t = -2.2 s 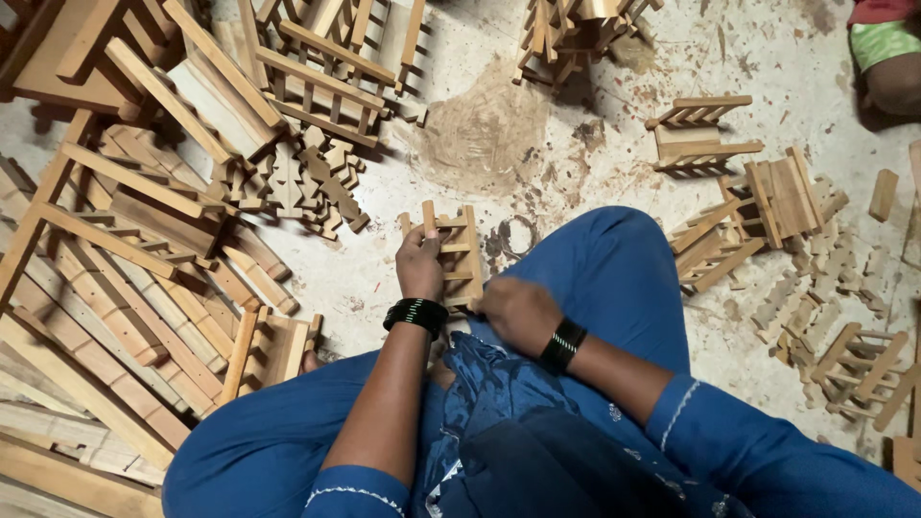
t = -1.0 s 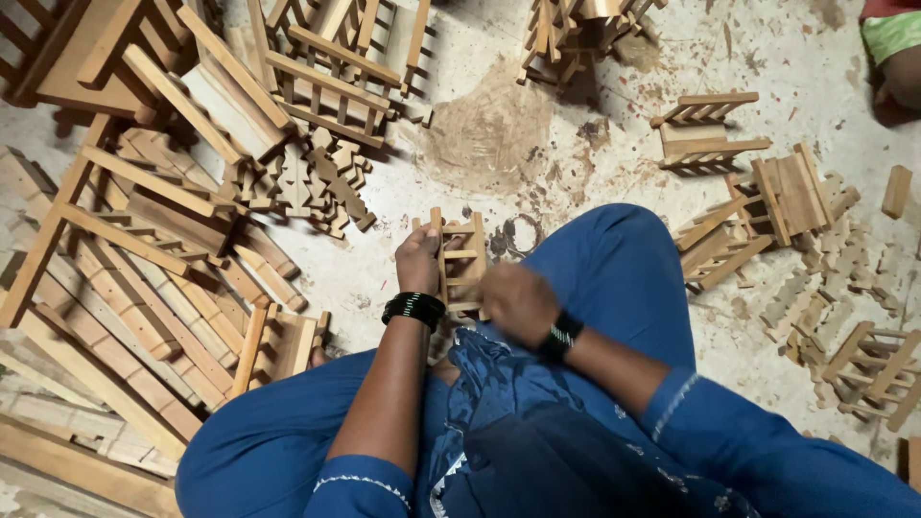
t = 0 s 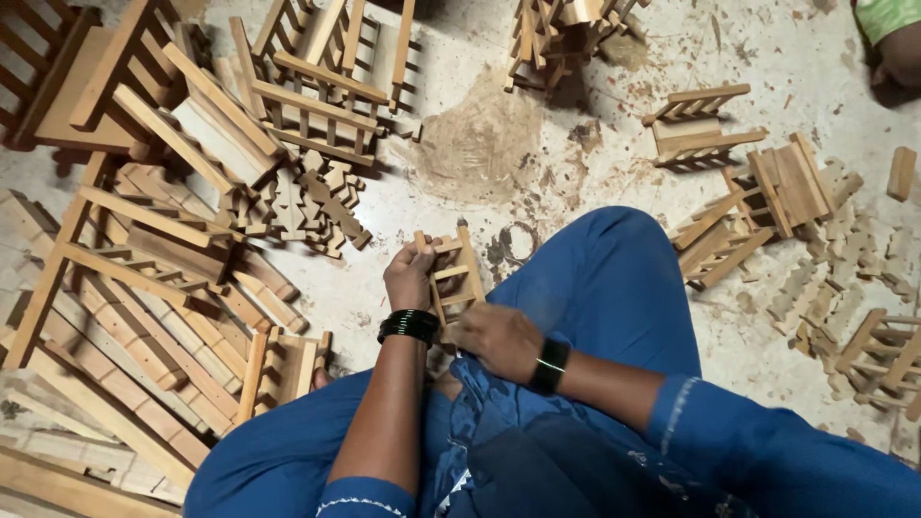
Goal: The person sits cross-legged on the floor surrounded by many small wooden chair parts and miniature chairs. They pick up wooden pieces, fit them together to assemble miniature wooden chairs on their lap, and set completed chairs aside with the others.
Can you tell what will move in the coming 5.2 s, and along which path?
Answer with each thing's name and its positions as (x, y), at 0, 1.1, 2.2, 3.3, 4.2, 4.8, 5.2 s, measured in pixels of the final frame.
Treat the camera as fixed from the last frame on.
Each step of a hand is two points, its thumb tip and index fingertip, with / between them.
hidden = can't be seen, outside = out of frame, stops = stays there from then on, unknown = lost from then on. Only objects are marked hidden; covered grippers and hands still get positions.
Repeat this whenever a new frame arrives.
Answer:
small wooden cradle frame with slatted sides: (452, 273) (450, 270) (451, 283) (409, 269) (421, 270) (422, 268) (420, 253)
small dark piece of sandpaper: (448, 334) hidden (446, 233) (447, 263) (436, 260) (454, 247) (454, 231)
left hand: (428, 248)/(434, 243) (423, 248)/(433, 245) (419, 243)/(418, 236) (379, 240)/(388, 250) (388, 262)/(397, 230) (400, 262)/(402, 230) (389, 253)/(382, 220)
right hand: (466, 341)/(452, 335) (458, 307)/(445, 294) (455, 247)/(447, 237) (464, 267)/(444, 258) (456, 279)/(437, 264) (471, 259)/(450, 239) (468, 251)/(454, 232)

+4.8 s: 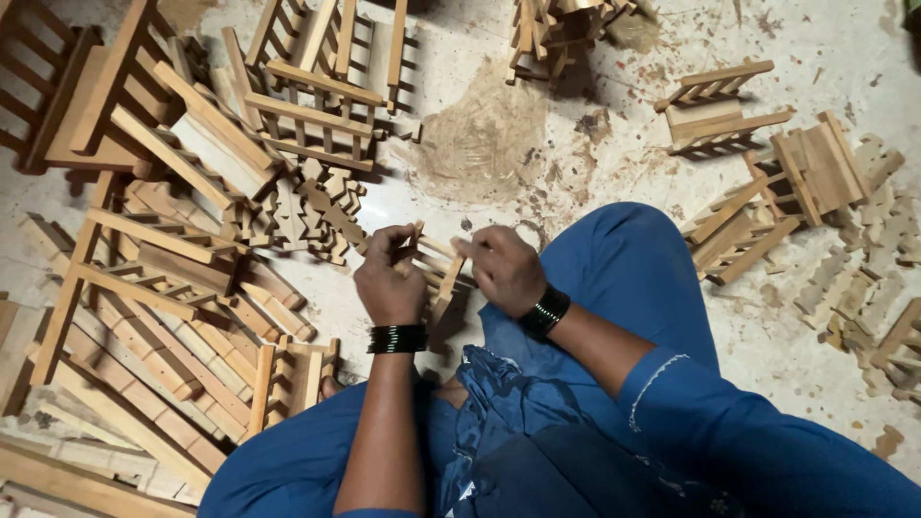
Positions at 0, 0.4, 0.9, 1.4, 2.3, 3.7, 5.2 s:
small wooden cradle frame with slatted sides: (430, 269) (427, 253) (406, 284) (410, 254) (432, 256) outside hidden
small dark piece of sandpaper: (462, 246) (461, 230) (431, 268) (453, 234) hidden (472, 219) (468, 223)
left hand: (407, 264)/(408, 231) (397, 254)/(388, 222) (414, 249)/(387, 251) (360, 246)/(367, 229) (384, 252)/(393, 248) (21, 364)/outside (132, 258)/(30, 165)
right hand: (480, 258)/(457, 238) (477, 249)/(461, 231) (457, 271)/(429, 259) (465, 250)/(448, 241) (478, 246)/(461, 232) (479, 220)/(476, 211) (468, 227)/(467, 220)

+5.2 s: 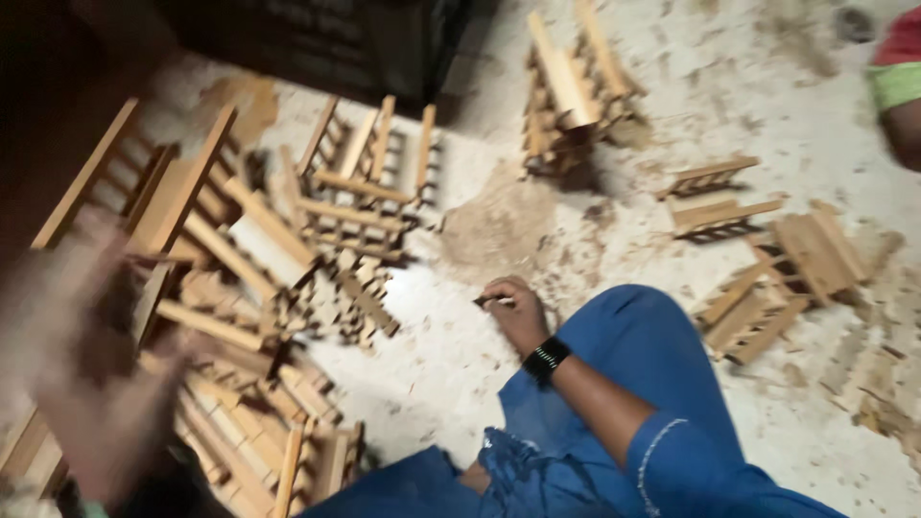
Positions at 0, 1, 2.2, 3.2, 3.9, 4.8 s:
small wooden cradle frame with slatted sides: (567, 83) (575, 51) (422, 318) (437, 330) (443, 356) (448, 362)
small dark piece of sandpaper: (486, 301) hidden (504, 266) (465, 282) (454, 302) (450, 298)
left hand: (194, 350)/(123, 271) (481, 373)/(465, 340) (406, 340)/(403, 314) (417, 348)/(405, 326) (411, 343)/(413, 340) (424, 358)/(399, 341)
right hand: (486, 305)/(485, 298) (580, 98)/(579, 85) (507, 264)/(501, 257) (470, 281)/(463, 280) (454, 302)/(448, 300) (460, 301)/(451, 294)

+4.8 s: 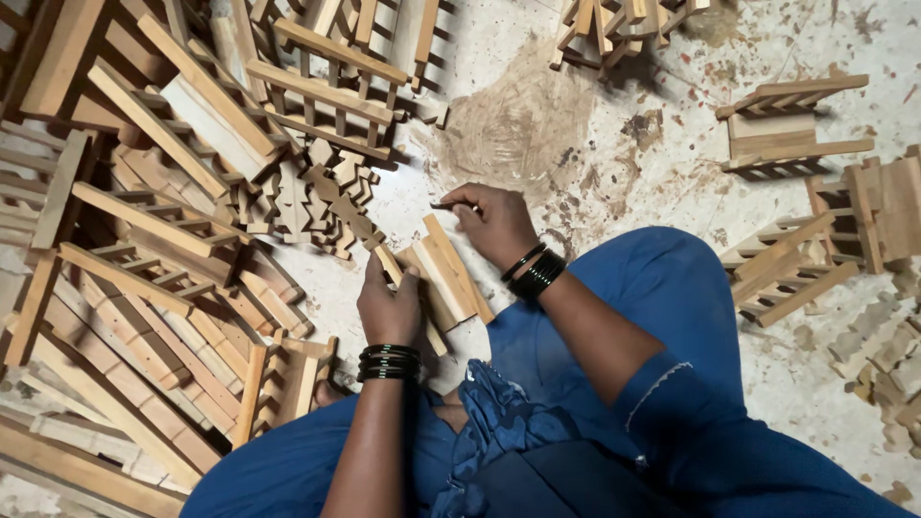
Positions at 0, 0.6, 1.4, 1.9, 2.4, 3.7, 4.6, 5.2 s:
small wooden cradle frame with slatted sides: (436, 283) (442, 264) (449, 255) (449, 255) (451, 258) (447, 257) (451, 261) (478, 266)
small dark piece of sandpaper: (445, 206) (459, 262) (471, 258) (467, 247) (452, 220) (463, 256) (475, 239) (476, 218)
left hand: (411, 269)/(384, 247) (411, 245)/(404, 227) (416, 236)/(407, 217) (419, 233)/(409, 222) (419, 236)/(401, 219) (418, 241)/(399, 218) (412, 232)/(409, 222) (447, 241)/(444, 234)
right hand: (456, 211)/(447, 202) (467, 273)/(463, 265) (471, 257)/(489, 260) (479, 248)/(473, 241) (467, 234)/(461, 227) (485, 270)/(473, 258) (479, 243)/(474, 240) (476, 211)/(474, 211)

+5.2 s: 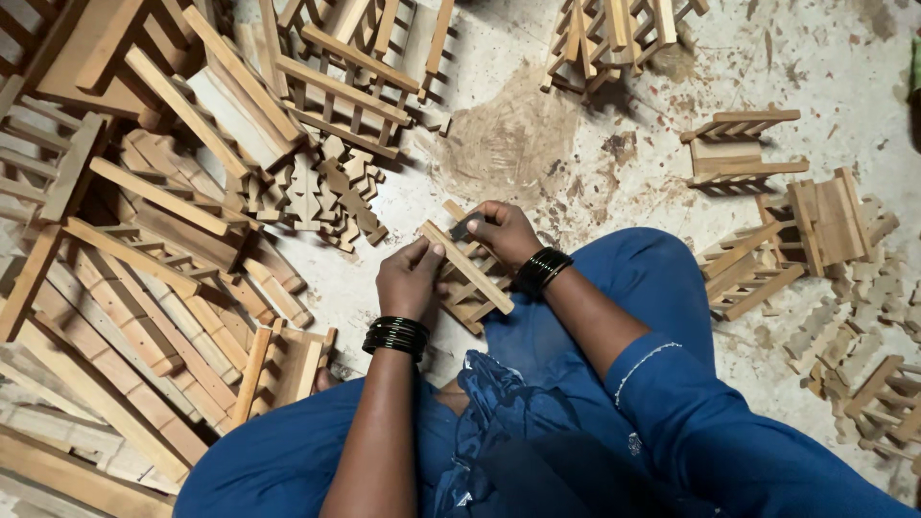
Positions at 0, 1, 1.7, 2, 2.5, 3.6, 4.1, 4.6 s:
small wooden cradle frame with slatted sides: (466, 273) (495, 296) (502, 296) (504, 290) (493, 290) (495, 299) stops
small dark piece of sandpaper: (465, 229) (474, 237) (473, 242) (485, 256) (510, 285) (493, 276) (507, 280) (509, 281)
left hand: (439, 247)/(435, 242) (460, 255)/(456, 252) (465, 265)/(469, 253) (466, 262)/(473, 249) (471, 256)/(468, 259) (452, 238)/(466, 272) (458, 241)/(466, 276) (461, 241)/(465, 275)
right hand: (465, 222)/(463, 222) (491, 239)/(484, 230) (504, 264)/(485, 247) (522, 268)/(504, 253) (528, 304)/(513, 284) (495, 276)/(514, 267) (509, 280)/(522, 270) (510, 276)/(518, 267)

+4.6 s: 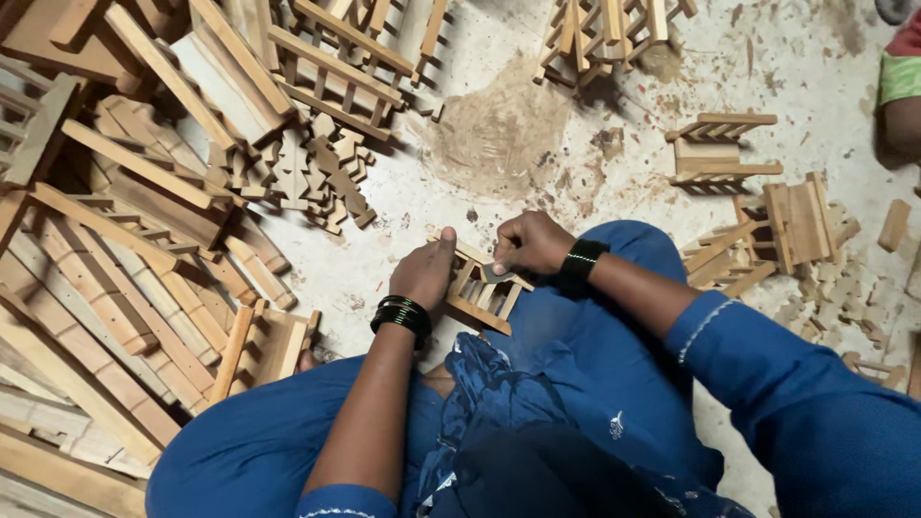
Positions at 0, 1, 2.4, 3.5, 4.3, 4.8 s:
small wooden cradle frame with slatted sides: (481, 288) (469, 287) (464, 300) (466, 301) (459, 300) (458, 298)
small dark piece of sandpaper: (494, 272) (518, 186) (435, 253) (481, 294) (462, 286) hidden
left hand: (447, 230)/(449, 266) (461, 250)/(435, 274) (405, 215)/(440, 240) (437, 233)/(447, 241) (428, 237)/(433, 234) (432, 237)/(435, 235)
right hand: (494, 267)/(503, 259) (523, 179)/(526, 179) (440, 250)/(458, 248) (479, 293)/(497, 280) (466, 288)/(481, 274) (499, 319)/(512, 297)

